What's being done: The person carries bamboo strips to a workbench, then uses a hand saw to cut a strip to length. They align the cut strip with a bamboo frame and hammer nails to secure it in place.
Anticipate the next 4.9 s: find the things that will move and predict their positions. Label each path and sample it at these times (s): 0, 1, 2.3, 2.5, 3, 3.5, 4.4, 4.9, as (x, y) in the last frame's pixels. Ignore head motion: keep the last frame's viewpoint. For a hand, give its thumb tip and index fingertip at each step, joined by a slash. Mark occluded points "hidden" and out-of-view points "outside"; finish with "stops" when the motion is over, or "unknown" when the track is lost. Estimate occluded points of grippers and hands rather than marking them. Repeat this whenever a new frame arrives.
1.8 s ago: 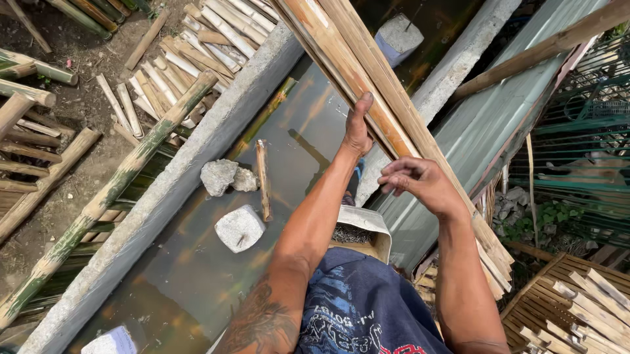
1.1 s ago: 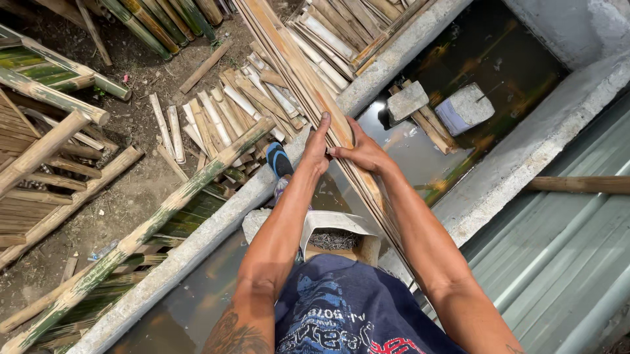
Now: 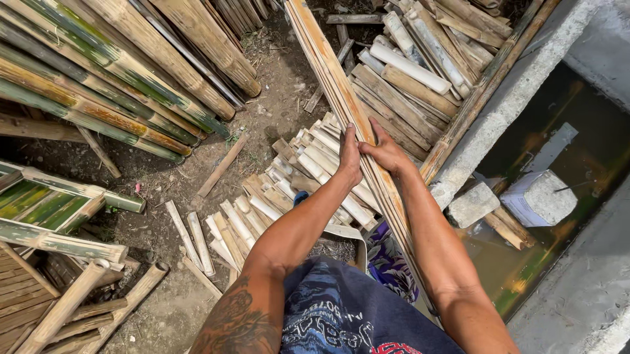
bundle of long bamboo strips: (367, 149) outside outside outside outside outside outside outside
left hand: (350, 125)/(354, 124) outside outside outside outside outside outside outside
right hand: (359, 148)/(372, 117) outside outside outside outside outside outside outside

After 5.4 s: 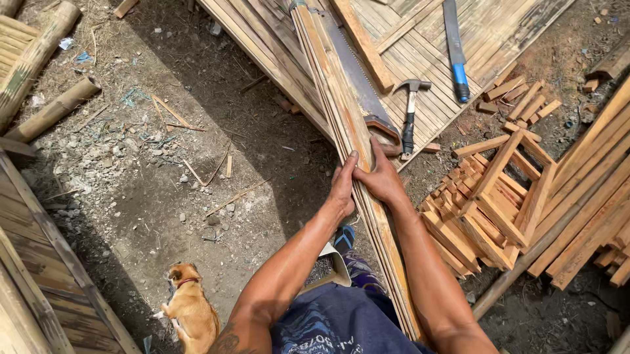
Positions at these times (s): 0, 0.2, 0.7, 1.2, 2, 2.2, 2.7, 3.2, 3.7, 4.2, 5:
bundle of long bamboo strips: (362, 177) (315, 117) (237, 12) outside outside stops
claw hammer: (409, 113) (409, 113) (409, 113) (409, 113) (409, 113) (409, 113) (419, 106) (427, 113) (438, 81) outside outside
machete with blue handle: (455, 47) (455, 47) (455, 47) (455, 47) (455, 47) (455, 47) (455, 47) (436, 66) (465, 6) outside outside
hand saw: (359, 84) (359, 84) (359, 84) (359, 84) (359, 84) (359, 84) (359, 84) (349, 101) (380, 101) outside outside
grey tie band: (298, 5) outside outside outside outside stops
grey tie band: hidden hidden (293, 115) (290, 71) (286, 7) outside stops
left hand: (353, 155)/(345, 165) (307, 105)/(324, 111) (236, 8)/(250, 18) outside (312, 16)/(324, 14) (355, 49)/(365, 52) (395, 84)/(402, 86) (370, 134)/(381, 136) (410, 119)/(418, 116) outside outside
right hand: (354, 172)/(376, 140) (313, 121)/(337, 88) (256, 22)/(272, 1) outside (335, 20)/(344, 22) (390, 73)/(399, 72) (417, 98)/(431, 96) (418, 107)/(436, 108) (430, 81)/(452, 80) outside outside

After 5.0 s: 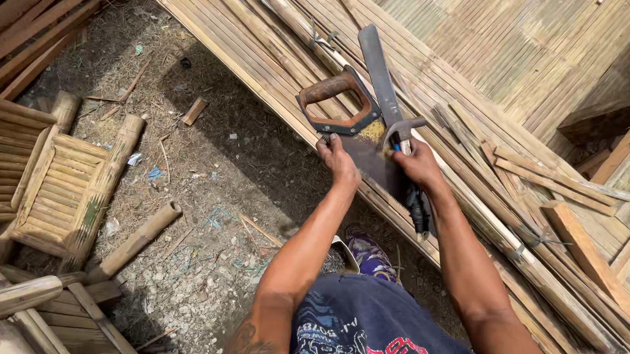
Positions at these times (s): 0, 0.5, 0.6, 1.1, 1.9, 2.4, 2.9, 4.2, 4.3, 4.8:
bundle of long bamboo strips: (433, 162) (433, 162) (433, 162) (433, 162) (373, 119) (352, 90) (335, 111) outside outside outside
claw hammer: (408, 172) (365, 89) (363, 75) (332, 53) (331, 112) (345, 143) (329, 149) outside outside outside
machete with blue handle: (388, 103) (365, 19) (365, 4) outside (376, 44) (404, 116) (380, 130) outside outside outside
hand saw: (372, 157) (344, 70) (344, 55) (329, 33) (340, 86) (377, 121) (351, 129) outside outside outside
single thin bamboo strip: (389, 79) (389, 79) (389, 79) outside outside stops
grey tie band: (518, 253) hidden hidden hidden hidden hidden (484, 220) hidden hidden hidden
left hand: (334, 138)/(333, 138) (310, 40)/(312, 37) (306, 15)/(308, 12) (322, 5)/outside (301, 96)/(320, 82) (308, 71)/(327, 61) (278, 91)/(298, 75) outside outside outside
right hand: (391, 154)/(394, 148) (358, 65)/(360, 72) (357, 55)/(359, 62) (342, 38)/(345, 46) (349, 94)/(351, 98) (374, 132)/(375, 139) (354, 138)/(357, 148) outside outside outside

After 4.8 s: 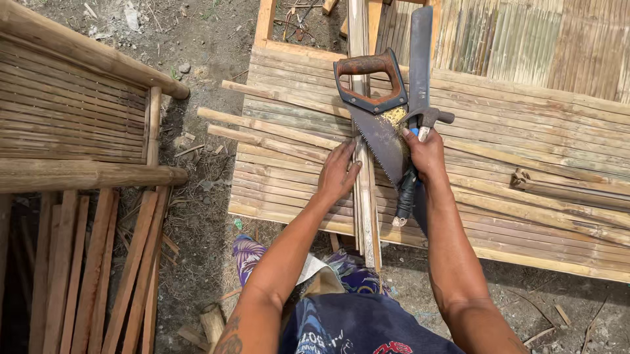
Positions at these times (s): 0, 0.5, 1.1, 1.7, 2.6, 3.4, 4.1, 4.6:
bundle of long bamboo strips: (358, 25) outside outside outside outside outside outside outside
claw hammer: (413, 162) (319, 164) (280, 149) (353, 141) (341, 133) (425, 103) stops
machete with blue handle: (419, 88) (332, 83) (324, 97) (416, 170) (391, 180) (399, 170) outside outside
hand saw: (389, 143) (302, 136) (285, 125) (392, 131) (450, 149) (432, 160) stops
grey tie band: hidden hidden hidden hidden hidden hidden (355, 14) outside
left hand: (359, 163)/(352, 140) (211, 167)/(216, 151) (221, 123)/(231, 101) (282, 115)/(304, 117) (389, 117)/(386, 120) (369, 113)/(387, 120) outside outside
right hand: (404, 131)/(408, 131) (314, 129)/(324, 130) (295, 120)/(299, 126) (388, 152)/(387, 154) (365, 158)/(360, 159) (377, 146)/(385, 169) outside outside

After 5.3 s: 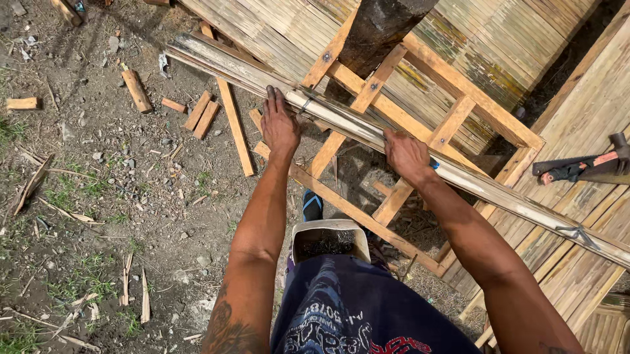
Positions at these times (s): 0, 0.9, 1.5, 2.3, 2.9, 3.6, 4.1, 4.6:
bundle of long bamboo strips: (433, 162) (455, 174) (435, 165) (422, 167) (426, 164) (414, 164) (450, 183) (474, 137)
machete with blue handle: (379, 133) (400, 148) (502, 243) (517, 232) (528, 284) (539, 284) stops
grey tie band: (306, 104) (349, 124) hidden hidden hidden hidden hidden hidden
grey tie band: (578, 235) (581, 233) (600, 239) (579, 230) (585, 229) (530, 220) (450, 226) hidden
left hand: (296, 123)/(275, 92) (344, 142)/(341, 142) (414, 184)/(408, 175) (433, 185)/(464, 164) (437, 190)/(474, 164) (421, 182)/(441, 162) (459, 212)/(481, 190) (491, 253)/(506, 164)
right hand: (385, 142)/(386, 138) (402, 188)/(403, 186) (468, 235)/(471, 239) (485, 222)/(488, 223) (486, 268)/(519, 284) (524, 225)/(519, 228) (423, 222)/(429, 210) (340, 218)/(356, 197)

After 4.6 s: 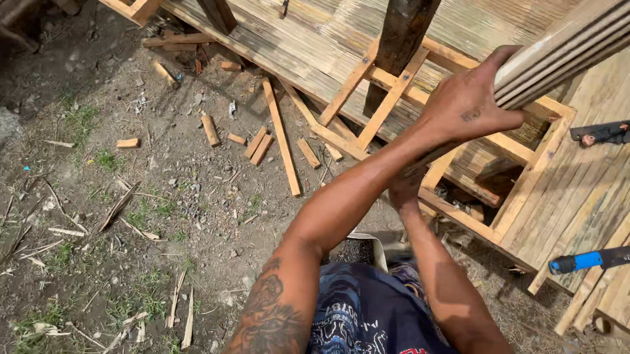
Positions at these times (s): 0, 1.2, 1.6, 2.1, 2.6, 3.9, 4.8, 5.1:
bundle of long bamboo strips: (492, 90) (434, 166) (456, 173) (450, 181) (427, 160) stops
claw hammer: (612, 133) (612, 133) (612, 133) (625, 128) (523, 107) (414, 113) (404, 113) (411, 113)
left hand: (513, 120)/(509, 53) (449, 148)/(451, 150) (454, 158)/(450, 150) (453, 167)/(463, 150) (441, 194)/(438, 192) (371, 134)/(374, 128) (363, 120)/(372, 115) (372, 113)/(375, 108)
right hand: (381, 162)/(393, 147) (489, 178)/(485, 154) (494, 193)/(520, 153) (585, 138)/(590, 148) (496, 116)/(496, 124) (409, 123)/(412, 117) (401, 125)/(401, 113) (407, 123)/(407, 117)

